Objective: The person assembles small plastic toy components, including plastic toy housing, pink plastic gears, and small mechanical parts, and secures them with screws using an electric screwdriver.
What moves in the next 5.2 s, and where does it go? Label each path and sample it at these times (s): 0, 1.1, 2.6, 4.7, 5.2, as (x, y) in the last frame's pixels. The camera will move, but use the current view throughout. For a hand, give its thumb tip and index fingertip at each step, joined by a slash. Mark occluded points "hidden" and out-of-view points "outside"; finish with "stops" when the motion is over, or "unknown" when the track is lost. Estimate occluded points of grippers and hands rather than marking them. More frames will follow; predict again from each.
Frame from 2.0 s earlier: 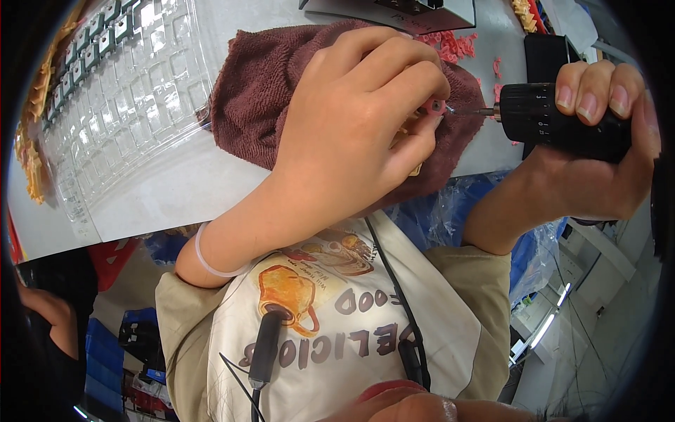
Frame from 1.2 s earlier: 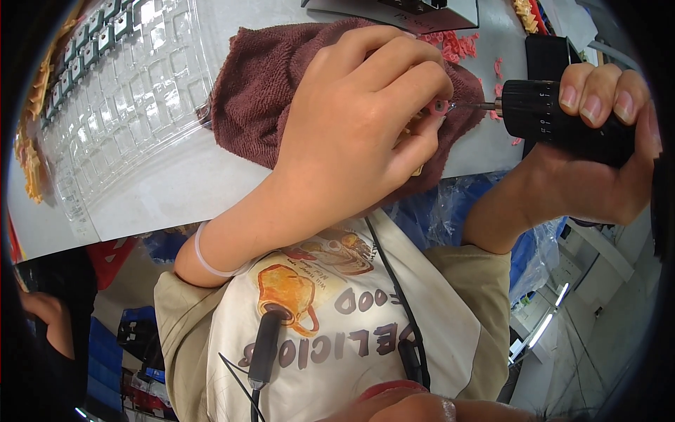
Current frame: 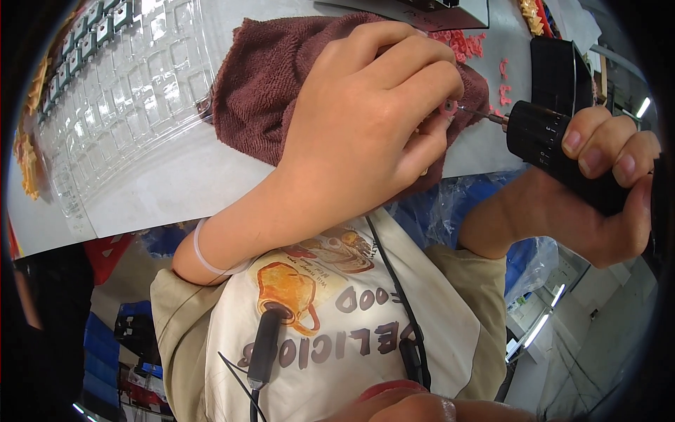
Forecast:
black electric screwdriver: (567, 154) (547, 167) hidden (558, 136) (541, 139)
yellow toy housing with pink cap: (424, 130) (421, 128) (439, 94) (421, 130) (426, 122)
left hand: (433, 113)/(446, 94) (434, 109)/(449, 94) (423, 121)/(446, 103) (437, 113)/(446, 88) (431, 111)/(446, 79)
right hand: (636, 226)/(625, 205) (627, 198)/(601, 181) unknown

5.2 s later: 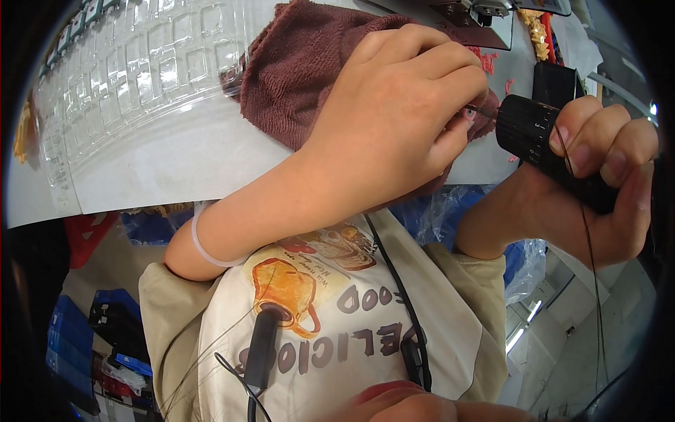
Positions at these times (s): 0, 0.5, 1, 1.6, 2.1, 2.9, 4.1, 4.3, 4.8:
black electric screwdriver: (557, 151) (571, 141) (575, 202) (594, 170) outside (510, 46) stops
yellow toy housing with pink cap: (447, 127) (442, 129) (366, 205) hidden hidden hidden hidden hidden hidden
yellow plastic toy housing: hidden hidden hidden hidden hidden (555, 40) (428, 120) (410, 120) (415, 130)
small gray motor: hidden hidden hidden hidden outside (185, 40) hidden hidden (440, 108)
left hand: (452, 117)/(472, 89) (457, 115)/(472, 91) (362, 231)/(380, 159) outside outside (177, 72)/(166, 11) (422, 134)/(457, 110) (393, 168)/(449, 112) (397, 176)/(465, 91)
right hand: (641, 194)/(612, 188) (646, 185)/(626, 165) (617, 229)/(607, 222) (603, 151)/(617, 124) (495, 5)/outside (578, 45)/(581, 42) (510, 106)/(516, 96) (489, 97)/(493, 87) (483, 92)/(489, 89)

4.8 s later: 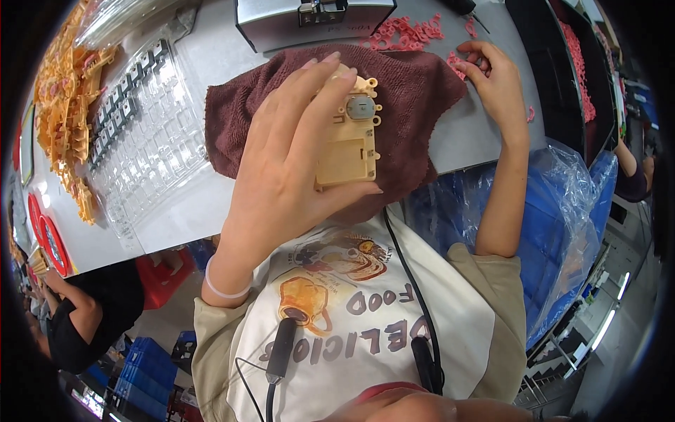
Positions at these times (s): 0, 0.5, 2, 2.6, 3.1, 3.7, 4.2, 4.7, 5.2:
black electric screwdriver: (461, 5) (461, 5) (461, 5) outside outside outside outside outside outside
yellow plastic toy housing: (344, 137) (356, 137) (358, 141) (355, 132) (356, 127) (366, 123) (366, 120) (362, 122) (366, 128)
small pink plastic cap: (470, 58) (476, 46) (371, 109) (370, 110) (380, 110) (385, 112) stops
left hand: (364, 182)/(358, 81) (371, 171)/(365, 72) (366, 168)/(361, 73) (370, 124)/(370, 96) (366, 125)/(361, 107) (374, 122)/(368, 103) (375, 125)/(373, 111) (374, 124)/(370, 106) (375, 120)/(373, 105)
right hand: (458, 62)/(464, 55) (466, 54)/(473, 40) (384, 120)/(383, 101) outside unknown

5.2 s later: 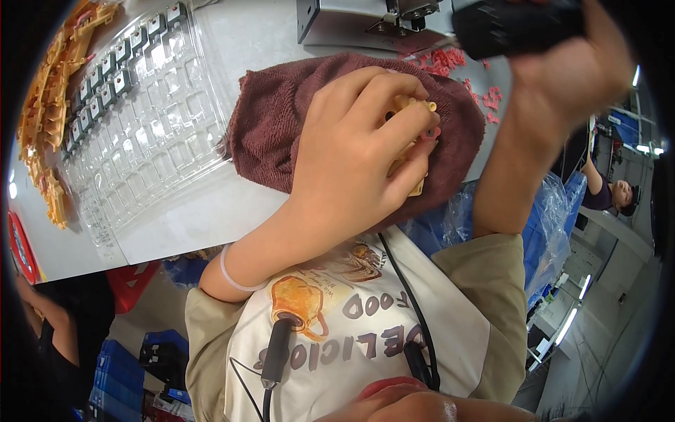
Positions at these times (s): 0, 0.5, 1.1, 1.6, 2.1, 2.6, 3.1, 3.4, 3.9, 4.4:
black electric screwdriver: (522, 26) (550, 141) (534, 147) (526, 155) (520, 148) (537, 11) outside (510, 12) (565, 86) (526, 133)

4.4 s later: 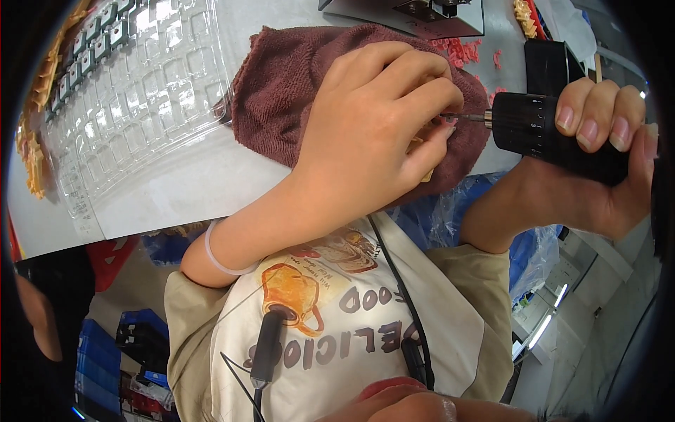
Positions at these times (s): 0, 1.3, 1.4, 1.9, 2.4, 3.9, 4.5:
black electric screwdriver: (559, 134) (532, 143) (538, 143) (595, 190) (587, 179) (498, 15) (498, 15)
yellow plastic toy housing: hidden hidden hidden hidden hidden outside (413, 115)
small gray motor: hidden hidden hidden hidden hidden (97, 56) (261, 68)
left hand: (438, 125)/(447, 105) (432, 125)/(447, 94) (436, 124)/(447, 93) (437, 147)/(454, 110) (175, 297)/(139, 248) (108, 50)/(91, 44) (256, 84)/(252, 15)
right hand: (642, 179)/(633, 171) (620, 159)/(590, 151) (620, 165)/(591, 153) (655, 224)/(640, 208) (625, 186)/(616, 177) outside (444, 113)/(410, 58)

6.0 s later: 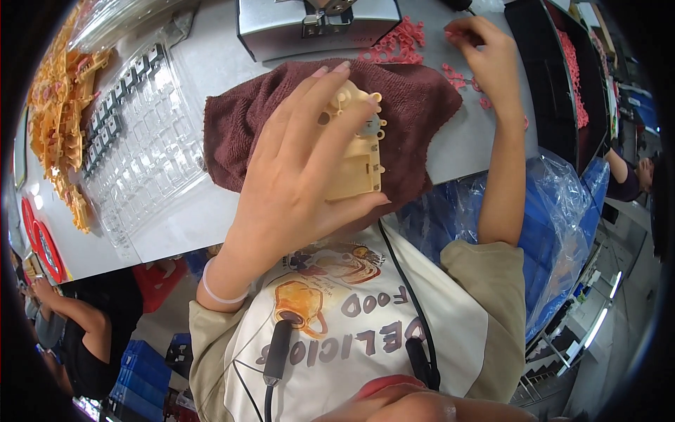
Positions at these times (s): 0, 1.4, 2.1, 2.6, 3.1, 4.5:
black electric screwdriver: (460, 3) outside outside outside hidden (513, 120)
yellow plastic toy housing: (350, 142) hidden (363, 136) (364, 132) (364, 131) (358, 153)
small pink plastic cap: (454, 35) hidden (377, 124) (387, 129) (386, 128) (381, 124)
right hand: (453, 37)/(450, 28) outside unknown

